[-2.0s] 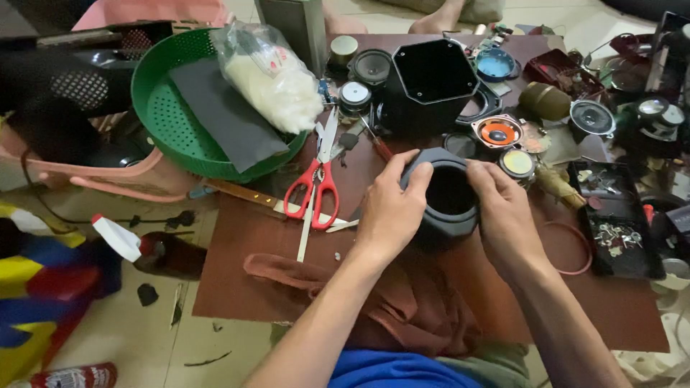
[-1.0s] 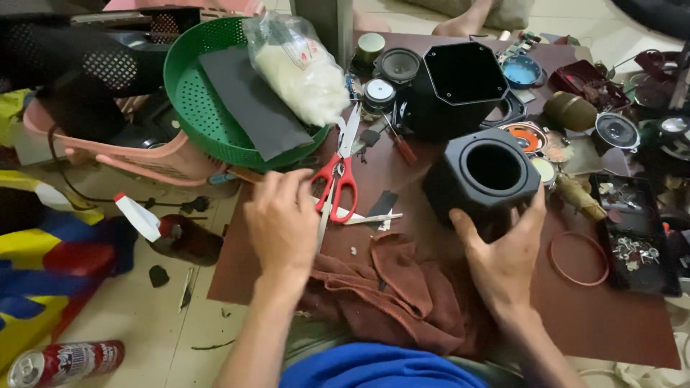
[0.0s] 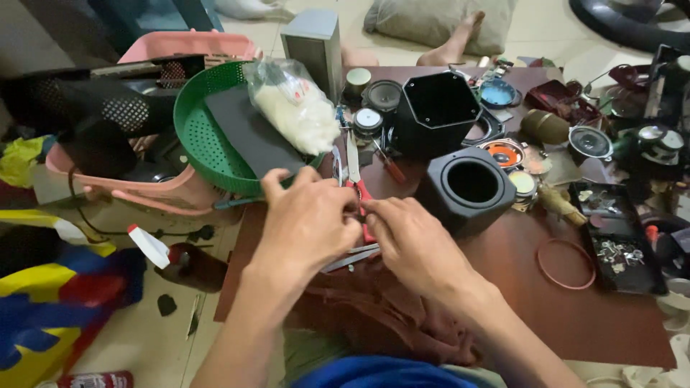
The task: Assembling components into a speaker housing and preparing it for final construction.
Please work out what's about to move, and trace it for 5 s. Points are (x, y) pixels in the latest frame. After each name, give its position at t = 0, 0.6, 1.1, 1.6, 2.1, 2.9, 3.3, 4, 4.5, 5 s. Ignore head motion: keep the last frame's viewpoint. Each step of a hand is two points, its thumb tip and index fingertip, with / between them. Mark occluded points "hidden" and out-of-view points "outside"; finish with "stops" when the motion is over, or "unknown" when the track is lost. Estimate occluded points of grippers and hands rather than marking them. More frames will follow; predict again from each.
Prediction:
black octagonal speaker housing: (465, 191) (465, 191) (465, 191) (458, 185) (448, 183) (455, 175) (456, 177) (439, 181) (438, 186) (435, 186)
wooden-handled knife: (354, 213) (445, 158) (414, 216) (419, 212) (398, 203) (404, 192) (423, 198) (405, 211) (417, 221) (429, 188)
left hand: (348, 219)/(352, 207) (406, 203)/(417, 209) (377, 267)/(368, 268) (376, 267)/(367, 265) (372, 263)/(366, 260) (373, 258)/(364, 253) (389, 264)/(380, 260) (382, 272)/(376, 273) (384, 283)/(376, 285) (401, 247)/(395, 248)
right hand: (372, 224)/(368, 214) (428, 184)/(431, 181) (442, 230)/(526, 171) (427, 217)/(507, 183) (436, 221)/(513, 167) (430, 212)/(497, 163) (424, 215)/(494, 162) (428, 217)/(484, 188) (418, 225)/(482, 165) (417, 227)/(475, 166)

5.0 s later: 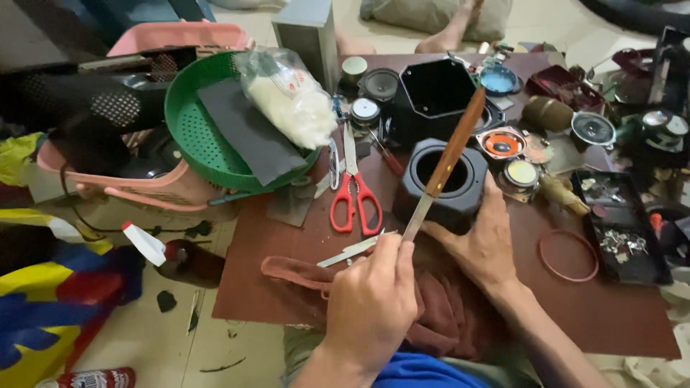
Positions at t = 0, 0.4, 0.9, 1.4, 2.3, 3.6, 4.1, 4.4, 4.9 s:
black octagonal speaker housing: (441, 184) (444, 183) (452, 188) (463, 169) (439, 195) (442, 191) (456, 201) (453, 199) (453, 184)
wooden-handled knife: (434, 186) (412, 151) (329, 196) (327, 189) (321, 199) stops
left hand: (406, 246)/(400, 247) (388, 215)/(383, 222) (317, 231)/(312, 239) (364, 218)/(341, 205) (431, 227)/(391, 186) (394, 217)/(388, 158) (453, 208)/(437, 168) (465, 220)/(431, 173) (454, 203)/(428, 181)
right hand: (424, 225)/(484, 163) (427, 226)/(489, 165) (441, 220)/(455, 195) (521, 184)/(483, 168) (479, 200)/(451, 197) (480, 194)/(445, 194) (489, 213)/(462, 194) (477, 210)/(460, 190) (494, 193)/(468, 183)

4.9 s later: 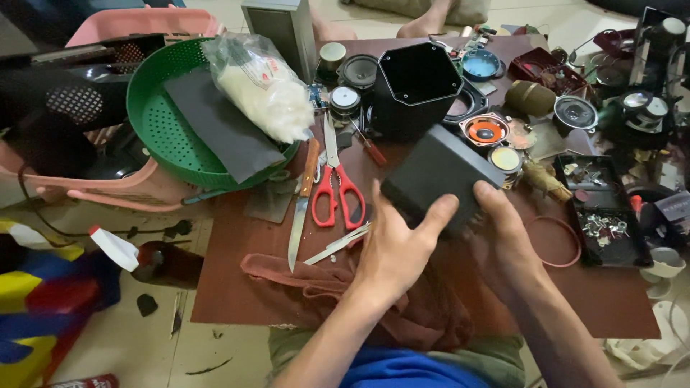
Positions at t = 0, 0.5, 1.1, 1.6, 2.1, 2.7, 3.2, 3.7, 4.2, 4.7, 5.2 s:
black octagonal speaker housing: (442, 180) (437, 201) (433, 200) (401, 178) (425, 182) (438, 194) (429, 185) (438, 176) (437, 175) (444, 176) (438, 164)
left hand: (444, 202)/(416, 177) (425, 192)/(414, 177) (413, 190)/(415, 179) (352, 180)/(398, 182) (373, 198)/(382, 199) (400, 220)/(399, 220) (398, 217)/(394, 213) (404, 200)/(382, 177) (401, 195)/(386, 174) (403, 208)/(391, 189) (394, 190)/(390, 185)
right hand: (484, 189)/(457, 178) (498, 186)/(454, 187) (476, 200)/(446, 181) (465, 198)/(467, 169) (392, 239)/(453, 190) (418, 232)/(487, 188) (408, 221)/(477, 172) (432, 208)/(473, 172) (478, 181)/(471, 161) (446, 218)/(476, 160) (520, 195)/(487, 213)

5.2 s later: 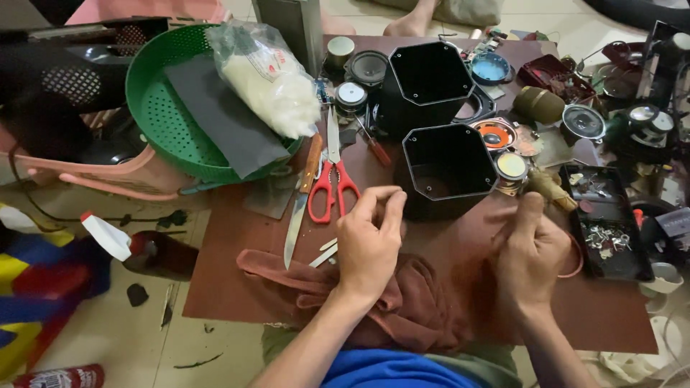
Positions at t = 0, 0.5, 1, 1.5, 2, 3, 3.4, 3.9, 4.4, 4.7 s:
black octagonal speaker housing: (445, 170) (445, 170) (459, 175) (458, 181) (427, 191) stops
orange-cone speaker driver: (493, 135) (493, 135) (493, 135) (493, 135) (493, 135) (491, 133) (496, 132) (517, 130) (516, 147) (459, 167)
left hand: (401, 194)/(396, 190) (395, 196)/(393, 209) (434, 233)/(430, 225) (427, 220)/(385, 164) (459, 242)/(379, 162) (453, 232)/(385, 164) (453, 233)/(386, 163) (456, 233)/(388, 164) (454, 234)/(385, 163) (461, 209)/(409, 149)
right hand: (528, 206)/(492, 222) (502, 204)/(524, 189) (438, 208)/(524, 159) (439, 229)/(517, 173) (448, 232)/(476, 175) (486, 150)/(496, 145) (500, 143)/(507, 145) (538, 134)/(540, 144) (556, 150)/(536, 151) (502, 171)/(489, 180)

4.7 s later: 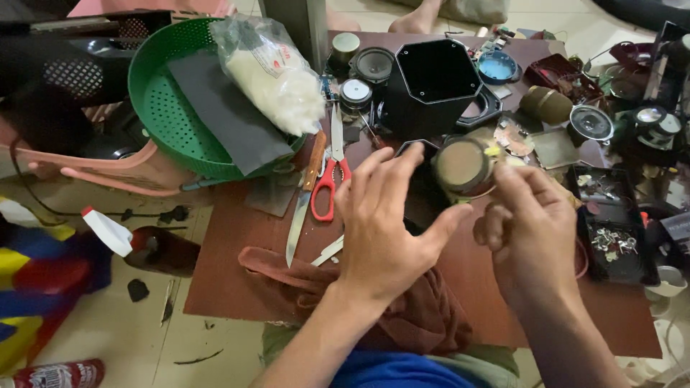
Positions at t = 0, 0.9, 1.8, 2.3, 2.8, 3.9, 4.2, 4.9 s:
black octagonal speaker housing: (426, 189) (442, 190) (437, 197) (433, 195) (434, 193) (439, 192) stops
orange-cone speaker driver: (466, 167) (408, 156) (432, 199) (437, 200) stops
left hand: (464, 209)/(411, 146) (417, 182)/(380, 134) (407, 202)/(409, 196) (416, 208)/(416, 203) (419, 206)/(419, 202) stops
right hand: (506, 170)/(493, 179) (412, 247)/(479, 163) (407, 248)/(471, 176) stops

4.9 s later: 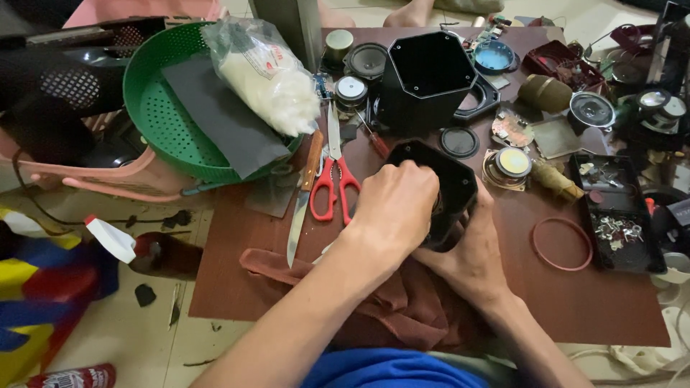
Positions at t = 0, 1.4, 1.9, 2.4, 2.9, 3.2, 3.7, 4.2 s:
black octagonal speaker housing: (436, 192) (431, 193) (432, 171) (419, 177) (423, 191) (424, 190) (424, 190) (430, 189)
orange-cone speaker driver: (436, 200) (434, 206) (422, 185) (411, 188) (412, 194) (413, 193) (412, 192) (422, 182)
left hand: (412, 204)/(415, 198) (413, 203)/(415, 199) (403, 148)/(377, 135) (394, 165)/(377, 135) (395, 190)/(382, 143) (391, 189)/(384, 146) (386, 190)/(382, 147) (419, 206)/(419, 201)
right hand: (409, 247)/(466, 177) (410, 245)/(462, 176) (425, 226)/(460, 157) (424, 231)/(449, 154) (426, 242)/(471, 162) stops

